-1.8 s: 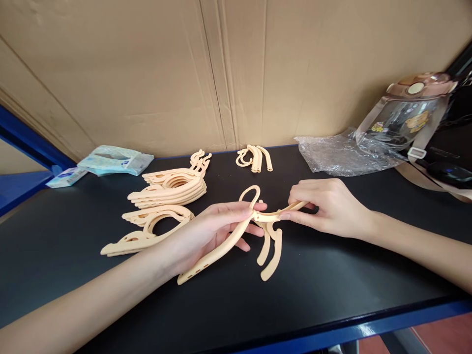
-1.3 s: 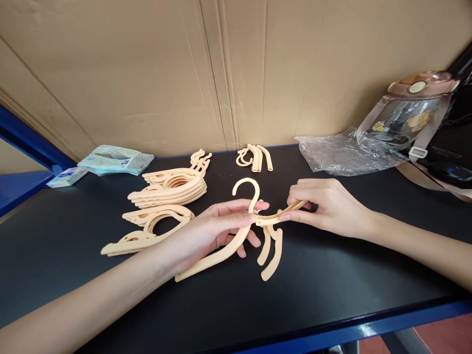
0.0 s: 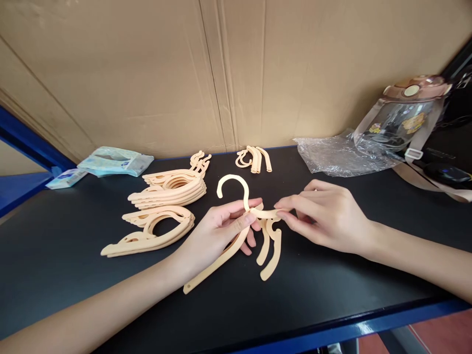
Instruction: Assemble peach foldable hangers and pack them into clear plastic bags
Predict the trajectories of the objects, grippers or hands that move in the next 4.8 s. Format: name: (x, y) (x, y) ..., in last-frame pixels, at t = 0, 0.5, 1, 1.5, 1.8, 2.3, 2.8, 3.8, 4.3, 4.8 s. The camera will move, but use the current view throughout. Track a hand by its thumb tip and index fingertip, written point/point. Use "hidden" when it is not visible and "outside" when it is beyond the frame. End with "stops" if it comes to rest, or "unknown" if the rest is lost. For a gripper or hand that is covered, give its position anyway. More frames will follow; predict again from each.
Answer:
peach foldable hanger body with hook: (249, 211) (261, 213) (296, 193) (297, 191) (288, 196) (286, 201) (285, 212) (283, 213) (283, 217) (301, 230)
peach notched hanger end piece: (275, 254) (275, 254) (275, 254) (275, 254) (271, 273) (262, 221) (260, 228) (256, 235) (258, 245) (271, 233)
left hand: (262, 213)/(266, 202) (272, 230)/(273, 248) (269, 229)/(268, 204) (286, 311)/(281, 240) (278, 285)/(285, 266) (256, 231)/(269, 223) (263, 232)/(247, 244) (272, 241)/(249, 249) (270, 245)/(250, 250) (246, 242)/(275, 245)
right hand: (284, 211)/(279, 209) (269, 244)/(254, 216) (296, 181)/(299, 181) (297, 180)/(295, 180) (285, 209)/(278, 202) (287, 215)/(286, 216) (289, 237)/(282, 233) (286, 240)/(279, 235) (286, 243)/(280, 240) (286, 204)/(277, 202)

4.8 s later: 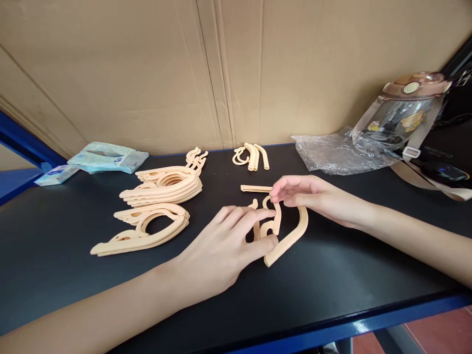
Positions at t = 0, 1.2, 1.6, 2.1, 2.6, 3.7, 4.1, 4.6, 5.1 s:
peach foldable hanger body with hook: (297, 228) (285, 234) (282, 233) (281, 234) (279, 232) (264, 224) (266, 220) (249, 216) (249, 223)
peach notched hanger end piece: (267, 231) (262, 197) (262, 194) (260, 194) (241, 198) (233, 196) (254, 189) (245, 184) (239, 182)
peach notched hanger end piece: (257, 228) (257, 228) (256, 225) (256, 239) (251, 275) (230, 239) (237, 231) (267, 257) (305, 255)
left hand: (241, 241)/(270, 244) (256, 236)/(263, 209) (252, 230)/(259, 204) (253, 233)/(255, 223) (260, 244)/(245, 244) (249, 227)/(234, 242) (246, 225)/(233, 239) (261, 253)/(268, 254) (248, 217)/(248, 211)
right hand: (282, 202)/(273, 200) (279, 214)/(269, 208) (278, 212)/(277, 212) (277, 215)/(267, 210) (275, 211)/(265, 207) (274, 231)/(278, 226) (276, 229)/(276, 229) (272, 230)/(262, 220) (283, 240)/(273, 250)

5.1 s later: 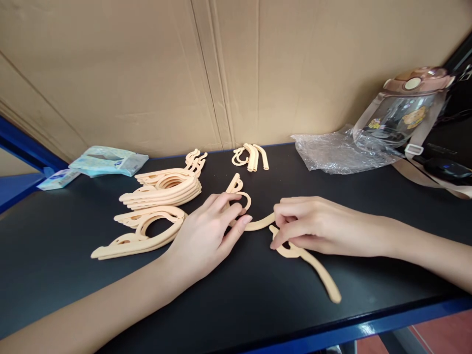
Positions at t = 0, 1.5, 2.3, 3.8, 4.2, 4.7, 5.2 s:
peach foldable hanger body with hook: (249, 224) (240, 226) (237, 223) (247, 230) (247, 226) (245, 224) (244, 223)
peach notched hanger end piece: (238, 184) (248, 191) (251, 194) (241, 196) (244, 196) (235, 189) (234, 189)
peach notched hanger end piece: (306, 258) (300, 206) (293, 197) (285, 205) (278, 222) (277, 218) (275, 214)
left hand: (248, 219)/(248, 212) (248, 228)/(249, 187) (233, 208)/(240, 186) (250, 236)/(259, 236) (250, 228)/(247, 233) (253, 227)/(245, 229) (253, 227)/(244, 228)
right hand: (283, 242)/(273, 252) (309, 214)/(312, 216) (294, 208)/(279, 198) (288, 210)/(284, 215) (279, 233)/(297, 237) (282, 225)/(292, 240) (282, 218)/(291, 236)

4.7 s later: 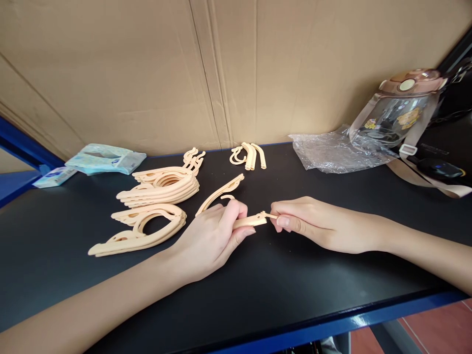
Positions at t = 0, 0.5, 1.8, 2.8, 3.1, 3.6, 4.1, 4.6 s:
peach foldable hanger body with hook: (240, 221) (240, 220) (243, 228) (248, 241) (246, 239) (226, 247) (219, 258) (239, 239)
peach notched hanger end piece: (231, 188) (230, 187) (240, 194) (250, 198) (248, 202) (237, 202) (228, 201) hidden
peach notched hanger end piece: (271, 216) (270, 212) (278, 230) (277, 246) (282, 243) (284, 225) (277, 225) hidden
left hand: (249, 225)/(240, 227) (249, 224)/(240, 225) (250, 231)/(242, 234) (259, 245)/(246, 246) (258, 245)/(248, 244) (243, 212)/(243, 193) (229, 203)/(244, 196) (227, 201)/(242, 197)
right hand: (276, 222)/(286, 237) (276, 215)/(285, 233) (277, 244)/(286, 237) (276, 258)/(289, 247) (272, 259)/(287, 240) (280, 229)/(283, 234) (271, 250)/(270, 228) (294, 226)/(264, 231)

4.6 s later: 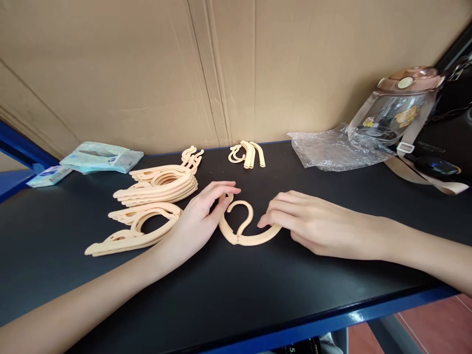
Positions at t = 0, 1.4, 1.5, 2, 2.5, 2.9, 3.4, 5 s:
peach foldable hanger body with hook: (238, 237) (255, 224) (256, 225) (254, 228) (192, 214) (120, 231) (129, 229) (129, 229)
left hand: (226, 199)/(241, 195) (259, 246)/(258, 199) (258, 246)/(261, 201) (258, 251)/(264, 203) (206, 235)/(200, 181) (118, 243)/(117, 204) (120, 249)/(123, 208) (175, 234)/(193, 193)
right hand: (293, 223)/(264, 228) (269, 236)/(258, 223) (270, 244)/(256, 226) (269, 250)/(252, 230) (285, 208)/(273, 198) (281, 217)/(271, 219) (280, 216)/(270, 220) (271, 178)/(267, 175)

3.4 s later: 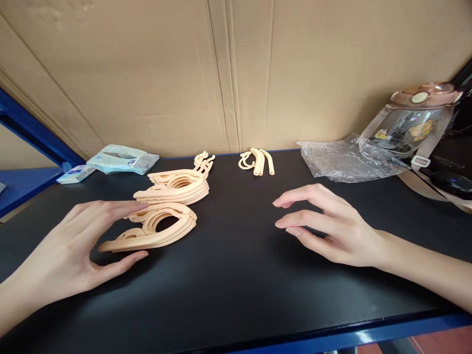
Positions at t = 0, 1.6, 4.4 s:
pair of peach curved hanger arms: (265, 160) (265, 160) (286, 185)
left hand: (140, 246)/(145, 208) (192, 236)/(209, 198) unknown
right hand: (292, 225)/(282, 228) (283, 187)/(278, 183) (289, 185)/(281, 170)

